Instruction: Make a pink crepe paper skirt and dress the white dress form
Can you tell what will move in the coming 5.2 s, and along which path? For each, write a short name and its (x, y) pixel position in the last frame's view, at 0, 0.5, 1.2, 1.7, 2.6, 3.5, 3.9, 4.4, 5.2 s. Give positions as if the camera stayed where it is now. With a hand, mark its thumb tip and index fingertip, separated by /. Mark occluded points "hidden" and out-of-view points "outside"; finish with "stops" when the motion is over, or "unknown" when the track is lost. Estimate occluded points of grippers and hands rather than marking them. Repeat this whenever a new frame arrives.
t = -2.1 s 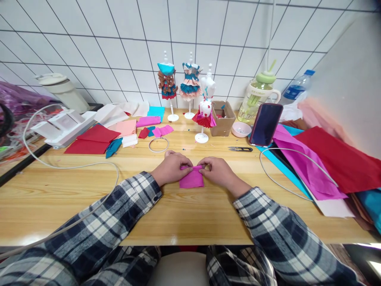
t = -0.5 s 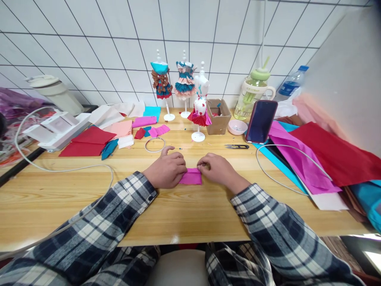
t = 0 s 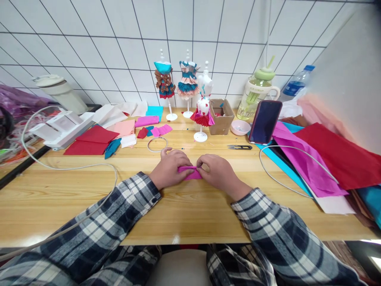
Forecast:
pink crepe paper piece: (190, 172) (191, 161) (191, 168) (193, 167) (194, 163) (190, 166) (189, 165) (190, 164) (193, 163)
thin white tape roll: (158, 145) (158, 145) (158, 145) (158, 145) (158, 145) (160, 140) (162, 143) (187, 153) (181, 161)
left hand: (194, 171)/(193, 166) (187, 163)/(191, 162) (191, 171)/(192, 170) (189, 167)/(191, 168) (189, 165)/(189, 164) (162, 147)/(162, 147) (163, 146)/(163, 145) (188, 167)/(188, 165) (191, 171)/(192, 170)
right hand: (200, 168)/(198, 168) (197, 166)/(197, 167) (200, 170)/(198, 168) (202, 168)/(198, 166) (203, 164)/(203, 163) (198, 171)/(198, 167) (198, 175)/(198, 171) (196, 165)/(196, 154) (196, 165)/(195, 157)

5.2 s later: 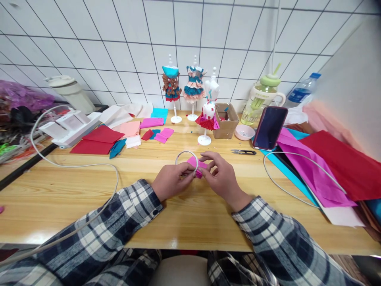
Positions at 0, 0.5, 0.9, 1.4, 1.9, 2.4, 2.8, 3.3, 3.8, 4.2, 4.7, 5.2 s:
thin white tape roll: (186, 164) (188, 164) (156, 143) (159, 148) stops
left hand: (195, 174)/(196, 173) (188, 168)/(190, 171) (165, 149)/(165, 150) (187, 160)/(186, 162) (196, 170)/(196, 173) (193, 170)/(203, 168) (196, 173)/(204, 169) (193, 168)/(192, 171) (190, 169)/(193, 170) (194, 169)/(196, 170) (194, 172)/(195, 173) (193, 171)/(197, 173)
right hand: (201, 168)/(199, 160) (201, 168)/(200, 171) (206, 163)/(206, 164) (200, 170)/(200, 172) (204, 165)/(205, 161) (202, 168)/(198, 166) (203, 168)/(199, 166) (197, 173)/(190, 168) (197, 173)/(190, 168) (199, 171)/(193, 165) (197, 173)/(194, 170) (198, 173)/(195, 169)

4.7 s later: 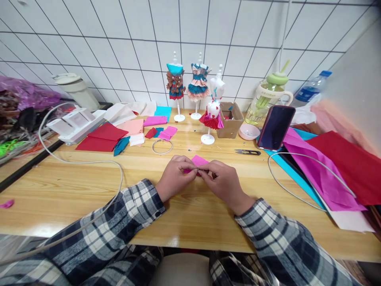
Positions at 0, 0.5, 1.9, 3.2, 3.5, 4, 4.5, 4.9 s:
left hand: (197, 170)/(199, 172) (197, 170)/(200, 172) (195, 166)/(200, 167) (196, 168)/(199, 168) (195, 167)/(199, 155) (204, 174)/(205, 174) stops
right hand: (200, 171)/(197, 169) (202, 171)/(199, 168) (239, 108)/(238, 107) (201, 166)/(199, 168) (213, 160)/(211, 163) (212, 166)/(208, 167) (207, 176)/(205, 173) (206, 177)/(205, 175)

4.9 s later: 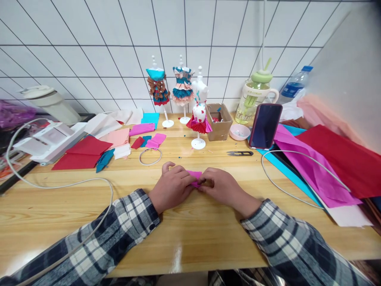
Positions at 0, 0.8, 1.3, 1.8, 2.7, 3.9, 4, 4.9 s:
pink crepe paper piece: (194, 178) (196, 179) (194, 179) (192, 179) (192, 177) (189, 170) (189, 173) (191, 179)
left hand: (195, 184)/(195, 184) (195, 185)/(196, 186) (195, 185)/(195, 186) (191, 184)/(188, 183) (188, 180)/(185, 176) (191, 170)/(193, 168) (191, 170)/(192, 168) (190, 173)/(192, 175)
right hand: (199, 187)/(198, 184) (199, 189)/(196, 180) (199, 187)/(198, 181) (201, 183)/(203, 185) (203, 180)/(207, 181) (196, 170)/(195, 167) (198, 168)/(196, 168) (197, 176)/(194, 172)

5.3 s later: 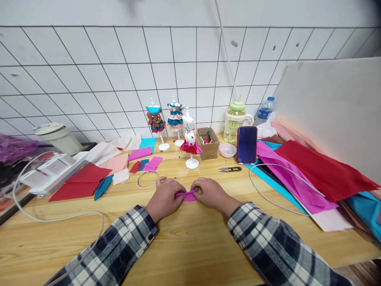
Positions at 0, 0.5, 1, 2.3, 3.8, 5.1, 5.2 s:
right hand: (196, 193)/(192, 192) (197, 191)/(193, 192) (198, 190)/(195, 191) (192, 194)/(191, 186) (196, 194)/(194, 195) (194, 201)/(192, 192) (195, 202)/(191, 191)

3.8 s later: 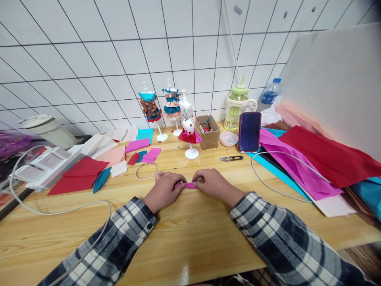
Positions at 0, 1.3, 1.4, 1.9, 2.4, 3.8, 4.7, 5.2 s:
thin white tape roll: (147, 171) (147, 171) (147, 171) (147, 171) (147, 171) (145, 171) (176, 176) (177, 176)
left hand: (184, 184)/(185, 186) (187, 184)/(187, 186) (186, 184)/(187, 186) (190, 186)/(187, 184) (186, 185)/(184, 188) (148, 178)/(142, 178) (183, 191)/(186, 182) (181, 190)/(185, 187)
right hand: (196, 184)/(194, 185) (193, 192)/(192, 183) (194, 192)/(191, 182) (198, 182)/(190, 177) (199, 187)/(195, 181) (202, 169)/(199, 169) (188, 182)/(186, 176) (185, 185)/(185, 176)

